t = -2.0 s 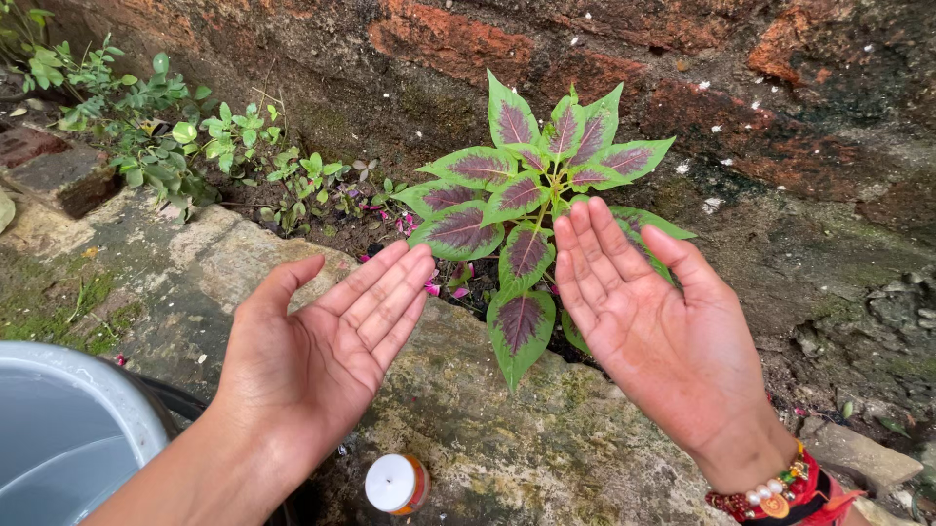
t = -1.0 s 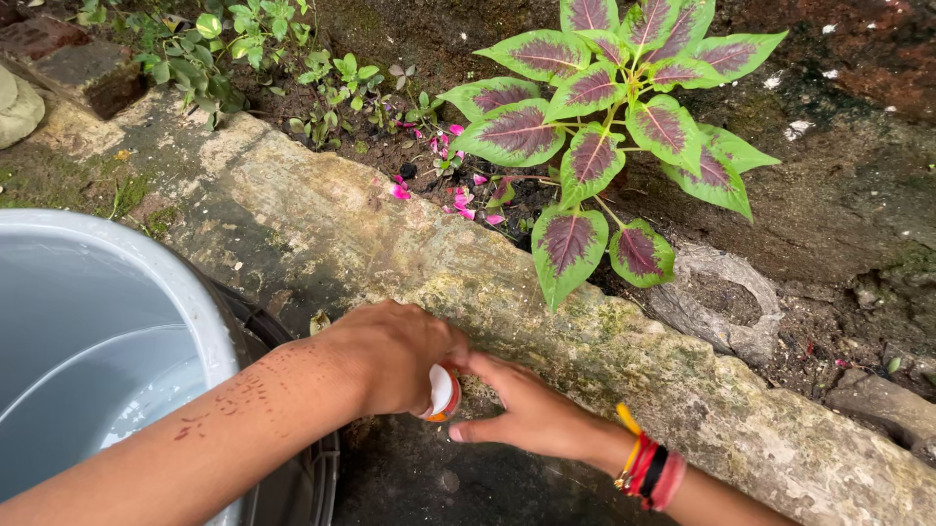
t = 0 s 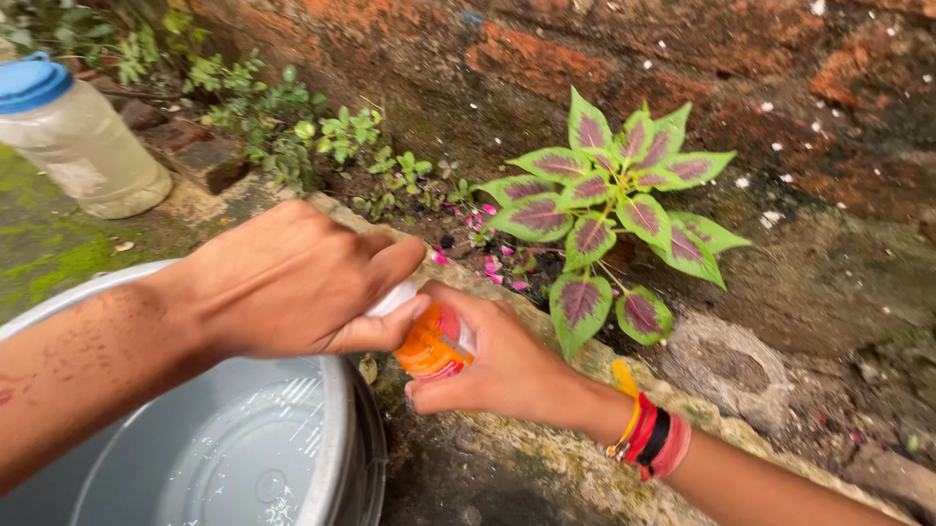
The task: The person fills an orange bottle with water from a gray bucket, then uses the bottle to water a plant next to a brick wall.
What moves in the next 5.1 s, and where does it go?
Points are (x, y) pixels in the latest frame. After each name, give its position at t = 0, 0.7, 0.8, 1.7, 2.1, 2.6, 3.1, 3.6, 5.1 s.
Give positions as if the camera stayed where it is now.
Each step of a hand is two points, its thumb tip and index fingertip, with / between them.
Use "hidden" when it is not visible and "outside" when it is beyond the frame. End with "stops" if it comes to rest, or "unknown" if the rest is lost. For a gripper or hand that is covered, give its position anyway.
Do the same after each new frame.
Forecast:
orange plastic bottle: (431, 345) (142, 325) (86, 332) (85, 505) (196, 471) (245, 458) (271, 457) (270, 465) (39, 448)
white bottle cap: (393, 301) hidden hidden outside (132, 425) (142, 455) (146, 472) (150, 482) outside
left hand: (420, 313)/(390, 270) (81, 250)/(169, 153) outside/(74, 144) (127, 398)/(144, 385) (188, 443)/(188, 397) (197, 461)/(194, 431) (198, 488)/(202, 450) (203, 494)/(209, 454) (84, 381)/(80, 327)
right hand: (414, 397)/(405, 334) (185, 355)/(216, 234) (150, 358)/(190, 244) (225, 513)/(195, 458) (293, 455)/(239, 443) (328, 449)/(292, 430) (348, 448)/(315, 435) (342, 457)/(315, 440) (132, 452)/(162, 357)

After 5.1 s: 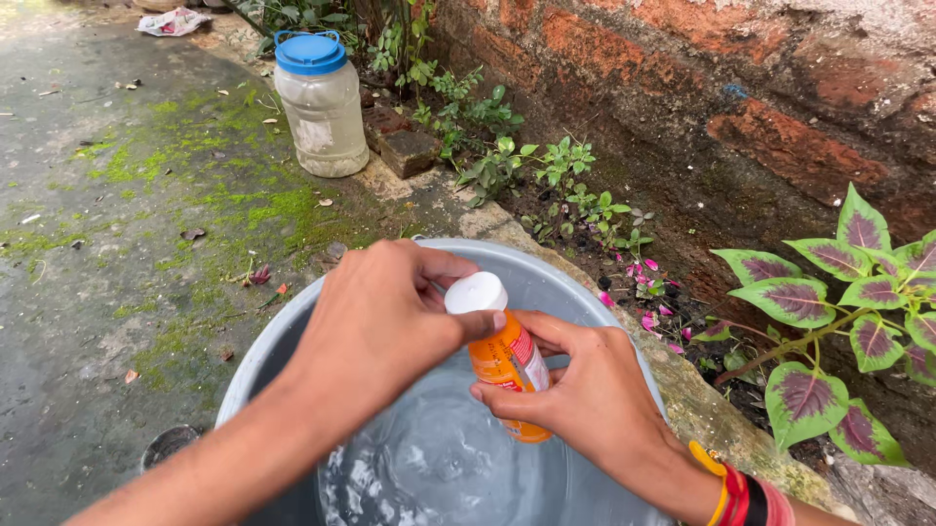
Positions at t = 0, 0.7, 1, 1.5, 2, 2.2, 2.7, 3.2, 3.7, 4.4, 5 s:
orange plastic bottle: (510, 371) (501, 392) (507, 365) (505, 373) (498, 372) (499, 373) (507, 381) (505, 388) (497, 403) (505, 350) (491, 357)
white bottle cap: (475, 295) (472, 285) (482, 278) (489, 289) (503, 284) (490, 285) (485, 288) (492, 263) (477, 277) (490, 253) (500, 234)
left hand: (493, 323)/(465, 274) (495, 322)/(490, 277) (508, 299)/(478, 277) (498, 313)/(484, 292) (495, 311)/(539, 257) (537, 298)/(527, 263) (541, 284)/(518, 220) (540, 278)/(562, 161) (522, 274)/(561, 152) (520, 228)/(521, 138) (564, 247)/(559, 168)
right hand: (477, 391)/(488, 317) (479, 399)/(473, 375) (482, 385)/(487, 325) (479, 393)/(486, 344) (484, 393)/(477, 346) (484, 396)/(486, 342) (474, 407)/(495, 348) (489, 408)/(480, 363) (491, 413)/(474, 377) (490, 360)/(485, 312) (487, 379)/(471, 327)

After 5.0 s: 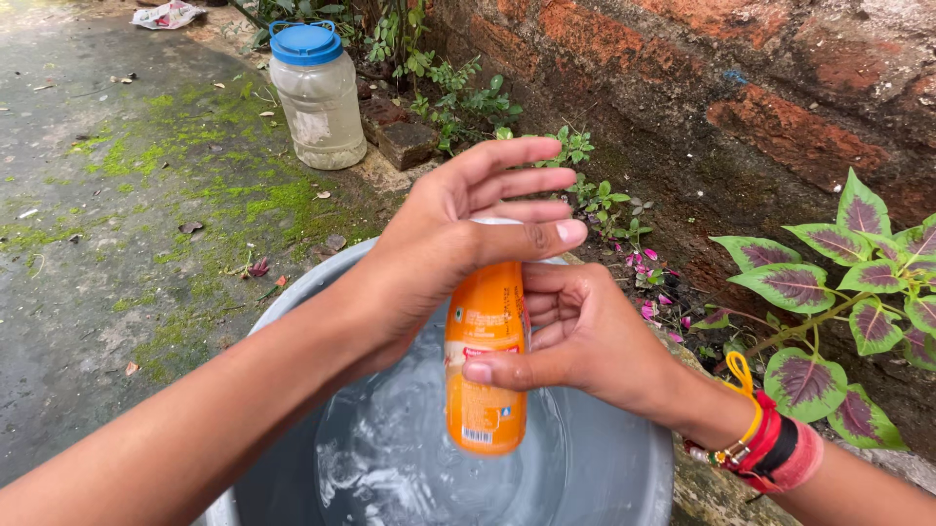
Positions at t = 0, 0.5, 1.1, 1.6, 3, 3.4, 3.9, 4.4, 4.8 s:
orange plastic bottle: (487, 348) (456, 335) (502, 303) outside outside outside outside outside outside
white bottle cap: (494, 224) (498, 202) (501, 177) (935, 98) outside outside outside (891, 169) (897, 165)
left hand: (559, 236)/(555, 156) (533, 193)/(495, 138) (580, 150)/(572, 96) outside outside outside outside outside outside
right hand: (482, 369)/(467, 318) (433, 329)/(442, 296) (478, 358)/(466, 268) outside outside outside outside outside outside

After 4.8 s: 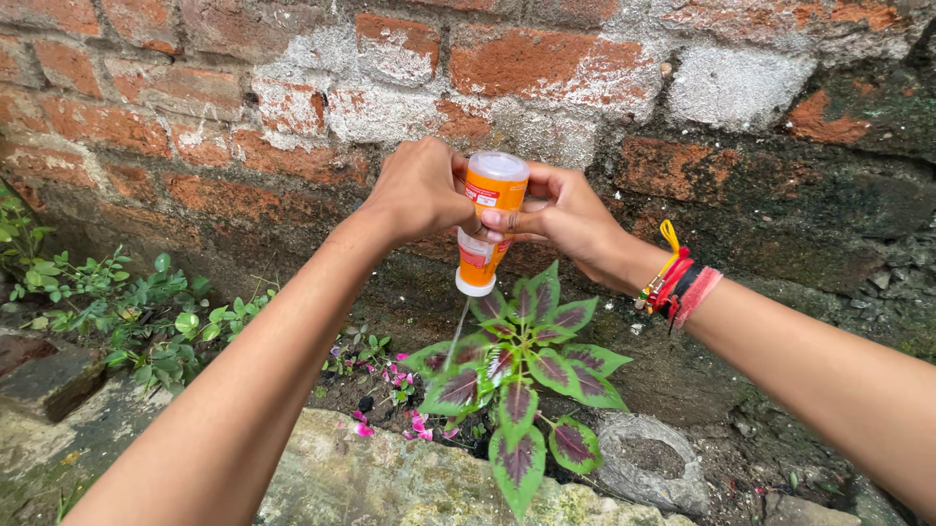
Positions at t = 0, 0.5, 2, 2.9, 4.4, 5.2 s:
orange plastic bottle: (488, 216) (546, 229) (565, 211) (546, 212) (607, 248) (577, 301)
white bottle cap: (474, 283) (535, 294) (544, 274) (527, 276) (572, 313) (549, 357)
left hand: (475, 225)/(464, 198) (541, 242)/(521, 214) (567, 226)/(545, 187) (545, 227)/(529, 192) (509, 369)/(509, 355) (474, 336)/(475, 338)
right hand: (488, 220)/(482, 184) (549, 232)/(539, 196) (568, 212)/(561, 179) (549, 215)/(541, 186) (608, 248)/(611, 217) (574, 309)/(591, 274)

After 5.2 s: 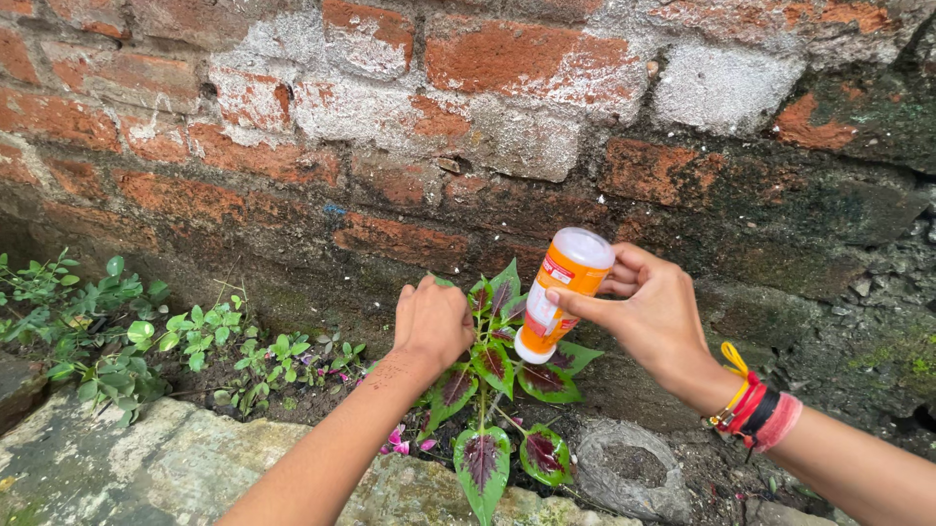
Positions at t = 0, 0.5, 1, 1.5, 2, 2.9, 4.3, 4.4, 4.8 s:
orange plastic bottle: (563, 291) (560, 308) (564, 311) (560, 320) (583, 271) (555, 233) (521, 177) (522, 172) (521, 167)
white bottle cap: (534, 349) (528, 354) (533, 357) (530, 369) (541, 333) (530, 299) (493, 240) (496, 236) (494, 229)
left hand: (458, 327)/(459, 329) (424, 328)/(424, 330) (432, 325)/(436, 328) (434, 322)/(438, 323) (495, 329)/(479, 321) (528, 188)/(547, 172) (536, 185)/(528, 111) stops
right hand: (560, 300)/(578, 263) (555, 318)/(578, 289) (555, 319)/(580, 296) (552, 323)/(578, 302) (577, 267)/(600, 243) (550, 239)/(566, 194) (529, 195)/(520, 137) (529, 191)/(523, 131) (524, 190)/(523, 127)

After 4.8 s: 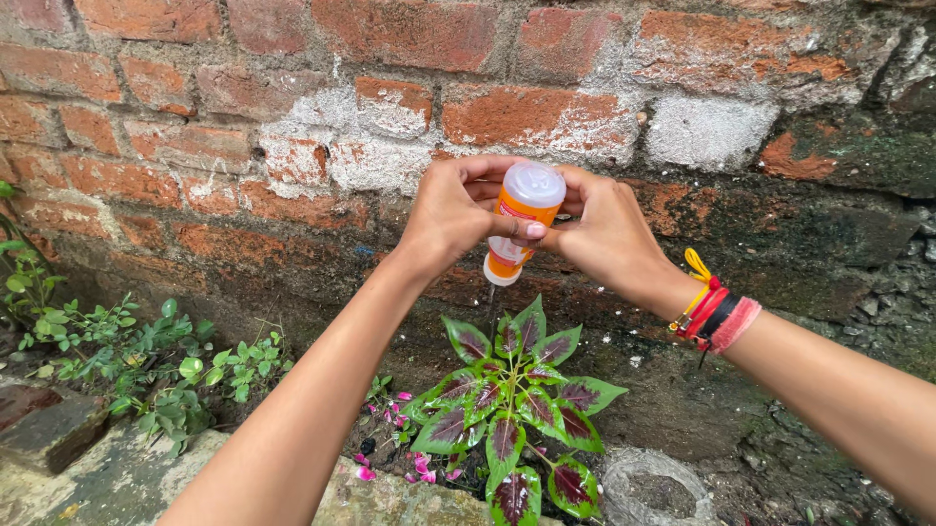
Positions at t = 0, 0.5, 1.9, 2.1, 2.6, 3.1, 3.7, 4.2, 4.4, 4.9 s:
orange plastic bottle: (522, 219) (550, 224) (603, 230) (606, 231) (601, 229) (589, 219) (604, 245) (619, 258) stops
white bottle cap: (500, 273) (531, 281) (580, 292) (584, 296) (581, 292) (565, 278) (585, 312) (605, 320) stops
left hand: (535, 235)/(528, 168) (561, 236)/(555, 170) (617, 238)/(612, 175) (616, 233)/(610, 175) (613, 230)/(606, 174) (602, 228)/(597, 163) (612, 242)/(607, 186) (631, 260)/(620, 203) (631, 262)/(620, 205) (626, 266)/(616, 204)
right hand: (525, 239)/(523, 186) (554, 238)/(552, 187) (607, 242)/(606, 198) (615, 236)/(607, 197) (611, 233)/(604, 196) (593, 228)/(591, 183) (607, 249)/(602, 210) (629, 266)/(619, 222) stops

